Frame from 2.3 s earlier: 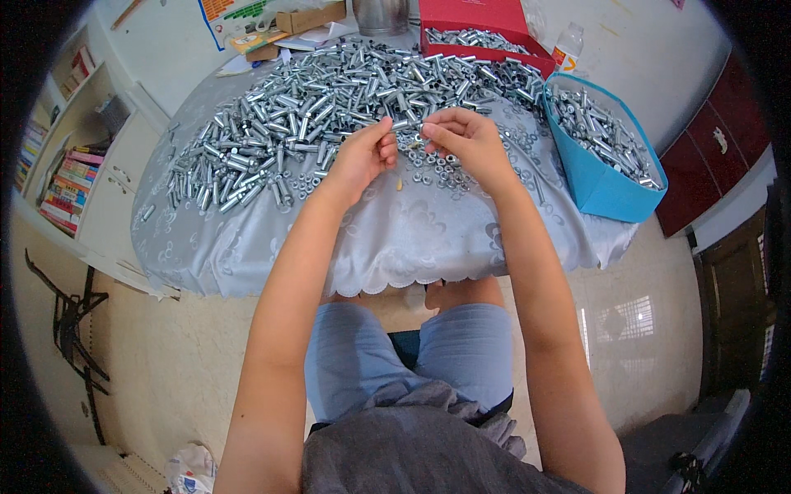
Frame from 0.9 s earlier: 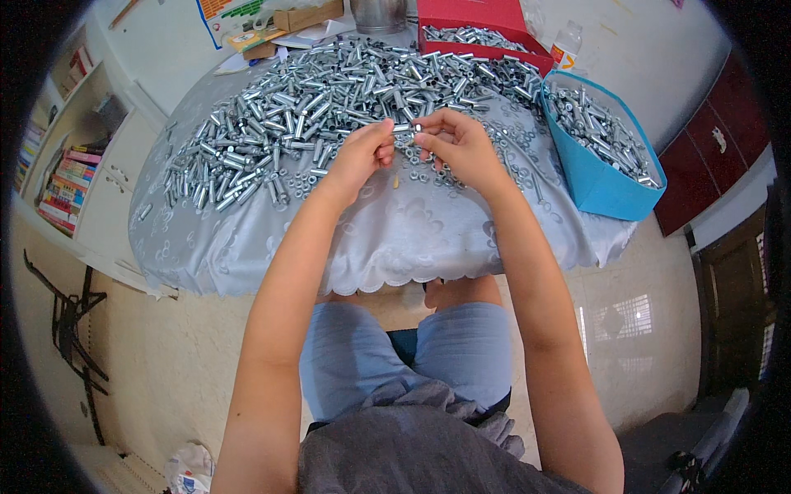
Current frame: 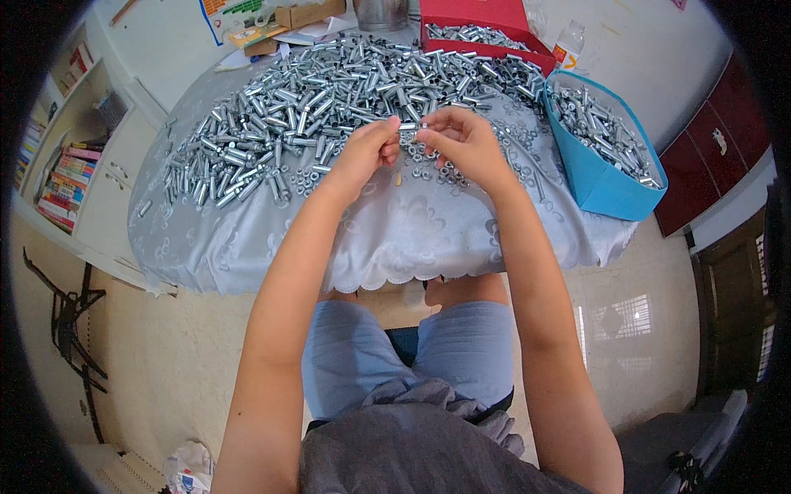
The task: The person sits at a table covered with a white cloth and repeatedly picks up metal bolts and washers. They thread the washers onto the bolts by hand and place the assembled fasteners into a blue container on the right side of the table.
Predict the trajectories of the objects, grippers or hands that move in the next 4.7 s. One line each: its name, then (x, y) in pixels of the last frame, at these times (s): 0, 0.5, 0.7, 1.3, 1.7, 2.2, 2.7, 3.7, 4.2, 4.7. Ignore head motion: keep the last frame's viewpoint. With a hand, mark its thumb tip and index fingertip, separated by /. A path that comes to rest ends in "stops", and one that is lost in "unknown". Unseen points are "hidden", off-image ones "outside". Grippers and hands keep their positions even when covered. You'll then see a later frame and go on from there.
silver sleeve anchor bolt: (407, 126) (405, 124) (410, 127) (408, 125) (410, 128) (414, 129) (370, 83) hidden hidden hidden
thin steel bolt: hidden hidden hidden hidden hidden hidden hidden (468, 154) (448, 129) (437, 132)
left hand: (398, 119)/(392, 140) (395, 117)/(388, 140) (398, 116)/(389, 141) (397, 119)/(390, 140) (396, 116)/(392, 145) (402, 126)/(397, 149) (366, 99)/(389, 122) (359, 134)/(342, 114) (345, 135)/(332, 117) (343, 135)/(338, 125)
right hand: (423, 127)/(426, 132) (421, 132)/(426, 136) (422, 131)/(426, 131) (422, 137)/(428, 125) (420, 139)/(425, 131) (427, 125)/(427, 144) (456, 100)/(453, 108) (471, 162)/(463, 152) (452, 135)/(450, 125) (442, 140)/(440, 129)

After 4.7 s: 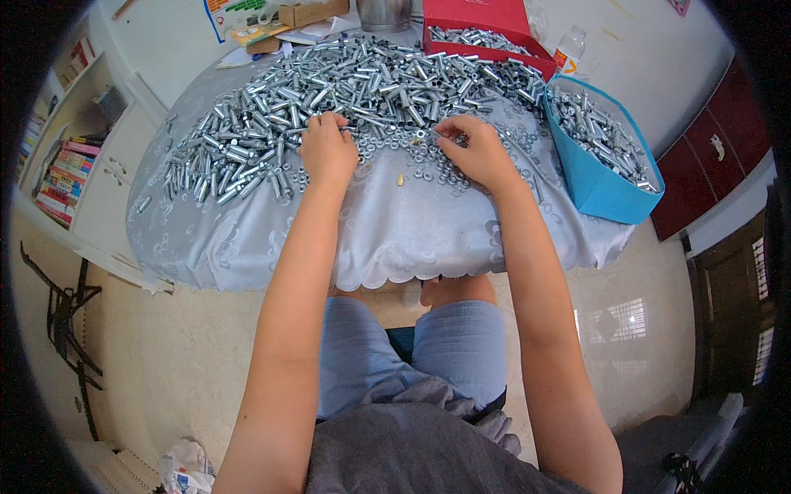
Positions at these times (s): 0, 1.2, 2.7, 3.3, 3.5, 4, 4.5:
silver sleeve anchor bolt: hidden (401, 125) (407, 139) (412, 133) (418, 126) (416, 126) (424, 121)
thin steel bolt: (439, 133) (424, 127) (417, 134) hidden hidden hidden hidden
left hand: (345, 134)/(340, 124) (407, 134)/(405, 120) (414, 176)/(404, 151) (405, 151)/(395, 130) (403, 138)/(392, 114) (406, 137)/(397, 110) (407, 130)/(402, 109)
right hand: (443, 142)/(442, 131) (438, 138)/(434, 127) (415, 147)/(412, 141) (428, 128)/(413, 134) (438, 117)/(421, 127) (438, 118)/(430, 117) (443, 112)/(437, 113)

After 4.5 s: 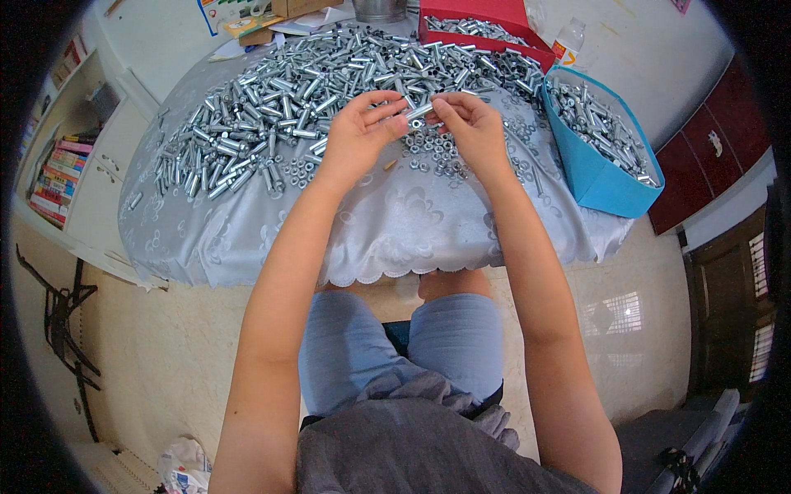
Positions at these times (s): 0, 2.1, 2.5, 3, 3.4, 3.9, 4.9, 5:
silver sleeve anchor bolt: (419, 111) (383, 119) (402, 128) (407, 125) (402, 122) (371, 111) (399, 125) (400, 125)
left hand: (402, 120)/(397, 99) (378, 103)/(374, 132) (399, 112)/(389, 148) (403, 111)/(389, 147) (392, 101)/(380, 139) (371, 96)/(358, 131) (398, 109)/(379, 140) (399, 109)/(380, 140)
right hand: (439, 102)/(432, 103) (434, 123)/(445, 126) (417, 126)/(415, 123) (422, 119)/(420, 122) (416, 122)/(414, 121) (415, 155)/(413, 147) (418, 120)/(416, 119) (419, 119)/(416, 119)

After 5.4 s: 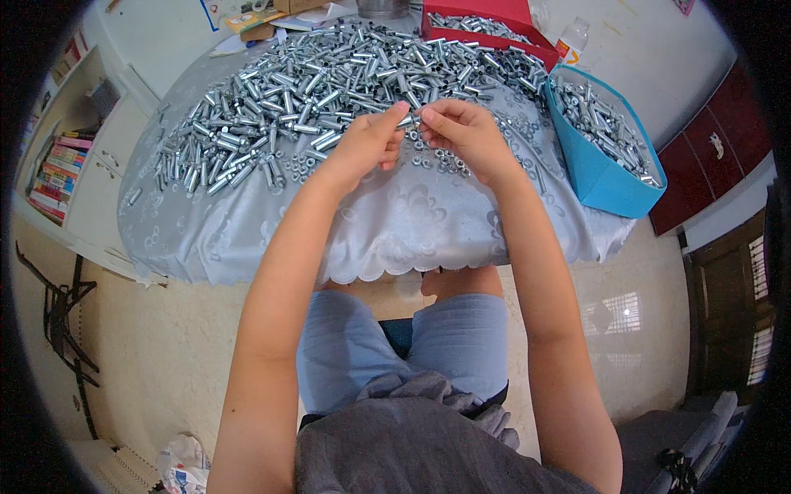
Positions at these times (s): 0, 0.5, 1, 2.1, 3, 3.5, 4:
silver sleeve anchor bolt: (405, 121) (406, 121) (372, 117) (380, 120) (392, 124) (394, 126) (396, 130)
small steel hex nut: hidden hidden (414, 150) (407, 147) (407, 121) (407, 125) (411, 130)
left hand: (406, 104)/(385, 137) (407, 105)/(388, 138) (376, 103)/(356, 131) (379, 108)/(364, 130) (385, 111)/(375, 136) (384, 112)/(377, 138) (388, 117)/(386, 143)
right hand: (427, 112)/(421, 117) (423, 117)/(422, 121) (419, 155)/(424, 145) (414, 154)/(417, 143) (414, 129)/(409, 118) (412, 131)/(411, 121) (412, 144)/(416, 130)

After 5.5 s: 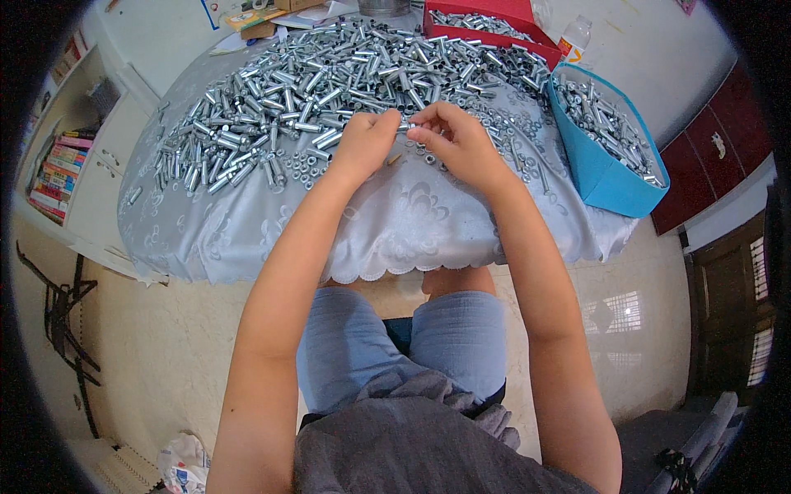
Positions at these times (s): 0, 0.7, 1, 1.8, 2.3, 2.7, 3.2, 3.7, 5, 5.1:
silver sleeve anchor bolt: (403, 126) (413, 117) (420, 113) hidden hidden hidden hidden hidden hidden hidden
left hand: (395, 115)/(388, 144) (412, 106)/(405, 133) (413, 104)/(399, 136) (335, 74)/(361, 90) (328, 80)/(340, 95) (337, 87)/(341, 94) (344, 115)/(344, 95) (349, 117)/(343, 102) (378, 91)/(381, 94) (390, 96)/(398, 105)
right hand: (414, 136)/(419, 127) (419, 120)/(425, 125) (437, 101)/(436, 116) (475, 81)/(463, 98) (470, 138)/(483, 118) (472, 132)/(478, 117) (473, 123)/(477, 112) (469, 120)/(474, 112) (454, 101)/(457, 90) (449, 102)/(452, 89)

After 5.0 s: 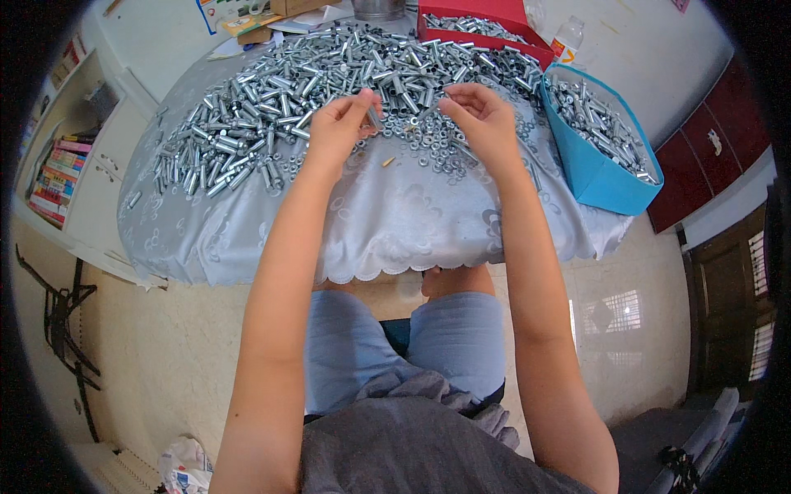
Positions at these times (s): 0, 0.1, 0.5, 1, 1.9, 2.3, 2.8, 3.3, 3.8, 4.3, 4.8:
silver anchor sleeve: (373, 115) (377, 126) (384, 126) (386, 128) (385, 121) (385, 123) (399, 127) (402, 123) (407, 120) (378, 108) hidden
thin steel bolt: (438, 101) (430, 108) (420, 116) (416, 122) (416, 117) (424, 109) (411, 119) hidden hidden hidden hidden
left hand: (372, 95)/(375, 98) (383, 100)/(392, 109) (389, 103)/(389, 112) (396, 103)/(388, 116) (384, 97)/(381, 106) (410, 117)/(405, 119) (401, 107)/(401, 106) (401, 109)/(397, 107) (401, 105)/(390, 139) (368, 92)/(364, 124) (374, 95)/(367, 130)
right hand: (446, 104)/(449, 93) (441, 104)/(444, 92) (434, 115)/(434, 104) (429, 119)/(429, 108) (432, 115)/(434, 104) (434, 109)/(435, 98) (414, 128)/(412, 107) (412, 137)/(413, 115) (424, 119)/(427, 104) (432, 137)/(434, 127) (426, 143)/(425, 135)

